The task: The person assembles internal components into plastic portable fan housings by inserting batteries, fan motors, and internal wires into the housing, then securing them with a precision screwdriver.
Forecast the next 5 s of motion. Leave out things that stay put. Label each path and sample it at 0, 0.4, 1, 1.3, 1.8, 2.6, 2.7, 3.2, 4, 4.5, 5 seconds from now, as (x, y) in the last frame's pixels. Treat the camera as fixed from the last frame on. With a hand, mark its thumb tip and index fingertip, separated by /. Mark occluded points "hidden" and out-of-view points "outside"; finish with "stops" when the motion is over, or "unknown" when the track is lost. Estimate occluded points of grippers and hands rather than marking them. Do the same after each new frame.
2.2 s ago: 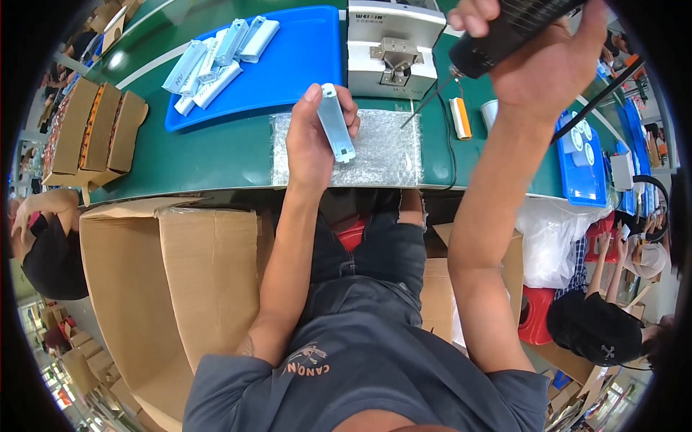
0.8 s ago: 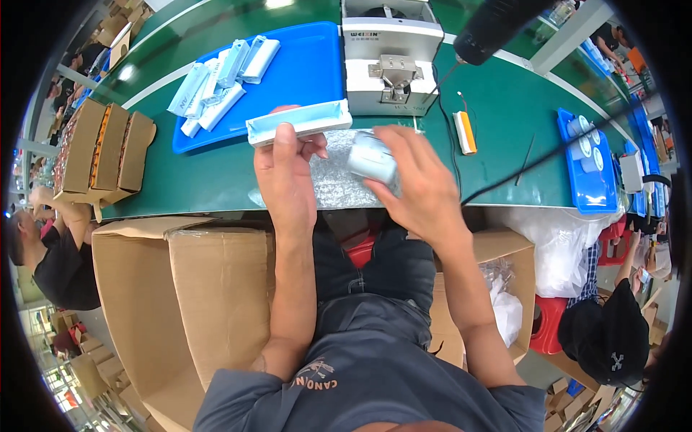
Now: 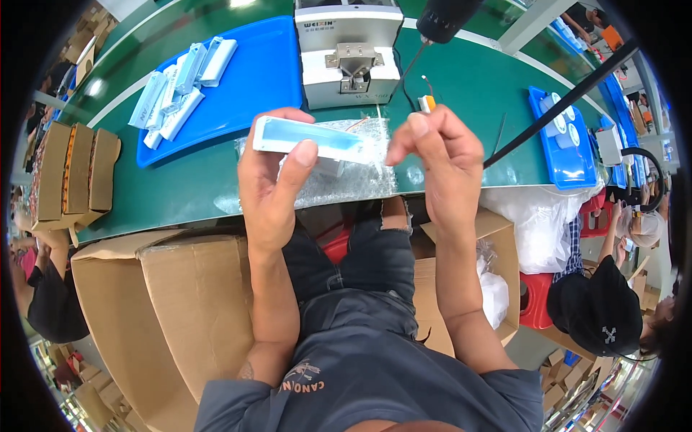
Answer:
light blue fan handle housing: (314, 140) (395, 115) (417, 113) (417, 126) (393, 127) (355, 129) (354, 128) (358, 112) (370, 132) (381, 153) (428, 209)
round light blue fan motor head: (328, 165) (327, 148) (329, 164) (315, 165) (325, 163) (333, 153) (335, 156) (342, 159) (339, 190) (317, 188) (343, 246)
left hand: (315, 143)/(305, 117) (365, 150)/(344, 118) (348, 160)/(341, 148) (352, 156)/(346, 149) (342, 160)/(324, 131) (354, 175)/(336, 120) (357, 174)/(338, 122) (364, 176)/(345, 126) (349, 197)/(354, 148) (341, 197)/(330, 129) (270, 159)/(361, 141)
right hand: (417, 123)/(398, 130) (378, 150)/(385, 111) (402, 116)/(416, 95) (411, 120)/(421, 108) (385, 128)/(397, 104) (348, 149)/(333, 103) (348, 148)/(333, 104) (354, 113)/(357, 66) (401, 105)/(396, 89) (418, 138)/(403, 114) (483, 188)/(463, 174)

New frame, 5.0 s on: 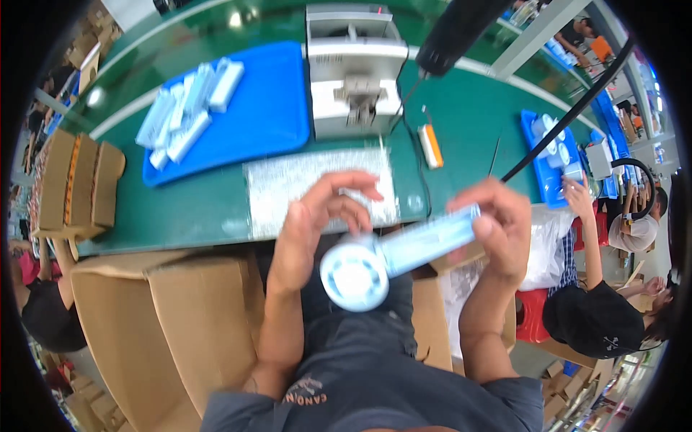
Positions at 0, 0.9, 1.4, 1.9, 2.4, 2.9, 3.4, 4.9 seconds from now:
light blue fan handle housing: (429, 240) outside outside outside outside outside outside hidden
round light blue fan motor head: (355, 273) outside outside outside outside outside outside hidden
orange and white battery: (430, 146) (430, 146) (430, 146) (426, 145) (434, 153) (443, 104) (416, 28) (430, 29)
left hand: (287, 194)/(366, 175) (314, 191)/(313, 180) (309, 166)/(311, 159) (300, 170)/(304, 167) (309, 172)/(313, 166) (303, 175)/(307, 170) (313, 177)/(315, 169) (296, 162)/(303, 160)
right hand: (478, 217)/(459, 205) outside/(406, 1) (467, 74)/(465, 69) (424, 143)/(420, 129) (452, 165)/(433, 143) (457, 113)/(450, 97) (420, 41)/(431, 37) (555, 153)/(570, 159)

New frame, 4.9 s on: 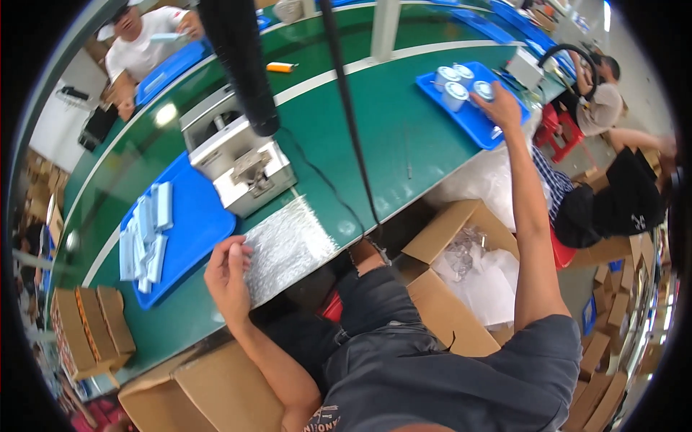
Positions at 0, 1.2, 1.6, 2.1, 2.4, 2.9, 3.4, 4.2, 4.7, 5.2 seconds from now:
thin dark metal pick tool: (409, 157) (327, 99) hidden hidden hidden hidden hidden hidden hidden hidden
round light blue fan motor head: (483, 92) (428, 97) (428, 97) (428, 99) (384, 118) (399, 128) (399, 128) (399, 128) (399, 124) (435, 208)
round light blue fan motor head: hidden (411, 101) (410, 101) (411, 103) (371, 128) stops
light blue fan handle housing: (163, 205) (163, 205) (163, 205) (163, 205) (163, 205) (163, 205) (163, 205) (164, 196) (165, 209) (205, 239)
left hand: (234, 246)/(241, 241) (327, 141)/(326, 138) (292, 150)/(292, 150) (306, 145)/(316, 134) (288, 216)/(296, 207) (214, 232)/(216, 224) (218, 241)/(221, 234) (167, 205)/(157, 206) (174, 224)/(162, 225) (204, 263)/(209, 231)
right hand: (469, 91)/(489, 87) (411, 102)/(431, 88) (410, 103)/(429, 88) (411, 103)/(430, 87) (376, 129)/(387, 100) (292, 137)/(299, 129) (280, 139)/(282, 139) (294, 140)/(296, 124) (399, 116)/(407, 112) (462, 251)/(427, 171)

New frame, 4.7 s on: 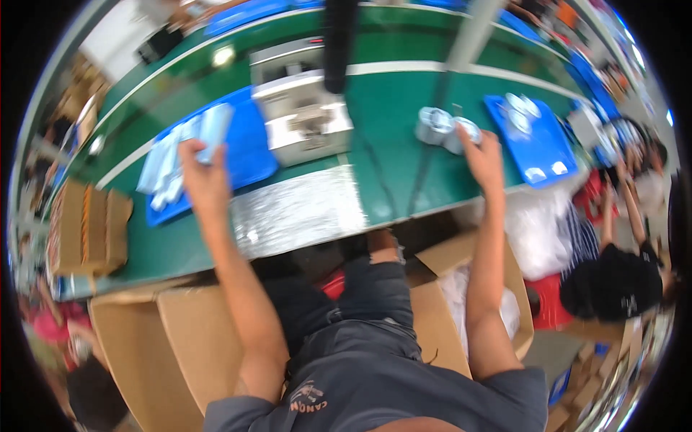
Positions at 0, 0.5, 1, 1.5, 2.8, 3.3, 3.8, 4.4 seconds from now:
round light blue fan motor head: (463, 135) (477, 218) (324, 237) (309, 203) (313, 204) (315, 203) (317, 201) (320, 197)
light blue fan handle housing: (213, 132) (242, 172) (245, 180) (279, 166) (321, 179) (326, 174) (323, 162) (330, 154)
left hand: (217, 149)/(205, 145) (238, 191)/(254, 164) (249, 182)/(257, 168) (282, 182)/(279, 165) (342, 215)/(317, 175) (344, 212)/(318, 183) (337, 204)/(315, 177) (339, 203)/(318, 172)
right hand: (466, 128)/(474, 127) (494, 264)/(486, 180) (311, 253)/(304, 219) (307, 226)/(303, 171) (321, 194)/(321, 159) (324, 192)/(321, 154) (347, 200)/(331, 190) (337, 179)/(335, 167)

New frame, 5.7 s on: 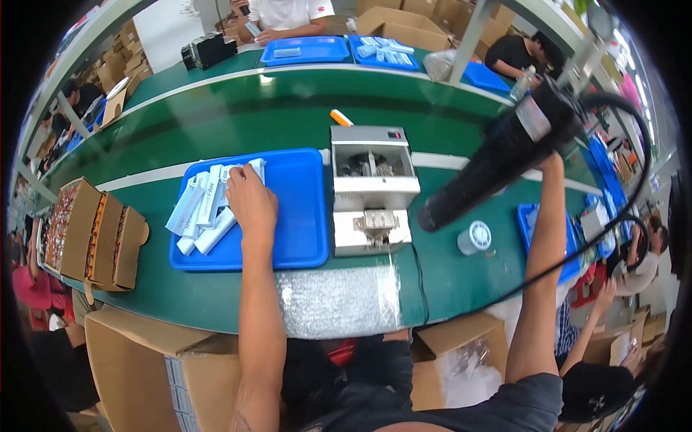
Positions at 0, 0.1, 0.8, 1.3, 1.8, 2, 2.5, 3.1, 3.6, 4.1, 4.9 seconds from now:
round light blue fan motor head: (463, 125) (466, 118) (432, 91) (432, 91) (432, 91) (432, 91) hidden hidden hidden hidden hidden
round light blue fan motor head: (474, 238) (474, 238) (474, 238) (482, 238) (474, 363) (410, 409) (371, 324) (373, 316) (370, 307) (365, 300) (366, 302)
light blue fan handle housing: (490, 122) (493, 116) (438, 105) (438, 105) (438, 105) (438, 105) hidden hidden hidden hidden hidden
light blue fan handle housing: (255, 171) (267, 166) (263, 142) (313, 242) (338, 262) (330, 275) (330, 288) (361, 276) (412, 283) (403, 291) (397, 285)
left hand: (266, 186)/(256, 169) (260, 190)/(253, 173) (252, 155)/(252, 139) (319, 240)/(307, 215) (349, 275)/(328, 241) (336, 285)/(331, 251) (323, 297)/(336, 266) (337, 281)/(367, 269) (386, 324)/(383, 284) (385, 315)/(381, 278) (386, 314)/(378, 279)
right hand: (509, 131)/(504, 141) (480, 106)/(474, 112) (491, 158)/(482, 147) (469, 241)/(491, 243) (437, 391)/(486, 330) (427, 417)/(410, 376) (385, 330)/(366, 300) (384, 313)/(388, 280) (389, 302)/(402, 269) (389, 298)/(399, 276) (382, 298)/(391, 274)

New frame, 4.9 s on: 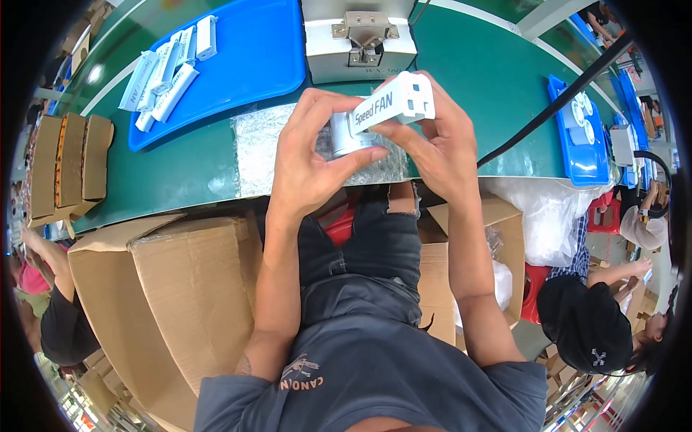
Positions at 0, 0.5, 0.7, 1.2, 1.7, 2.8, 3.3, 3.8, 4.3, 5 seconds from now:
round light blue fan motor head: (350, 135) (347, 131) (341, 134) (351, 152) (399, 246) outside hidden hidden hidden hidden
light blue fan handle housing: (391, 104) (385, 79) (382, 87) (370, 73) (490, 216) outside hidden hidden hidden hidden
light blue fan handle housing: (206, 37) (206, 37) (206, 37) (206, 37) (206, 37) (211, 3) (157, 15) (216, 93) (280, 89) (285, 90)
round light blue fan motor head: hidden hidden hidden hidden hidden hidden (591, 110) (593, 127) (388, 179) (364, 127)
left hand: (381, 154)/(365, 104) (375, 140)/(355, 95) (370, 135)/(350, 96) (359, 132)/(352, 97) (379, 133)/(382, 114) (222, 28)/(208, 7) (141, 20)/(151, 11) (202, 87)/(214, 63) (282, 82)/(274, 72) (294, 81)/(280, 71)
right hand: (373, 126)/(381, 92) (384, 134)/(383, 107) (363, 133)/(370, 117) (394, 126)/(395, 114) (528, 184)/(505, 182) outside (581, 104)/(594, 97) (581, 124)/(604, 123) (396, 208)/(387, 151) (373, 97)/(369, 94)

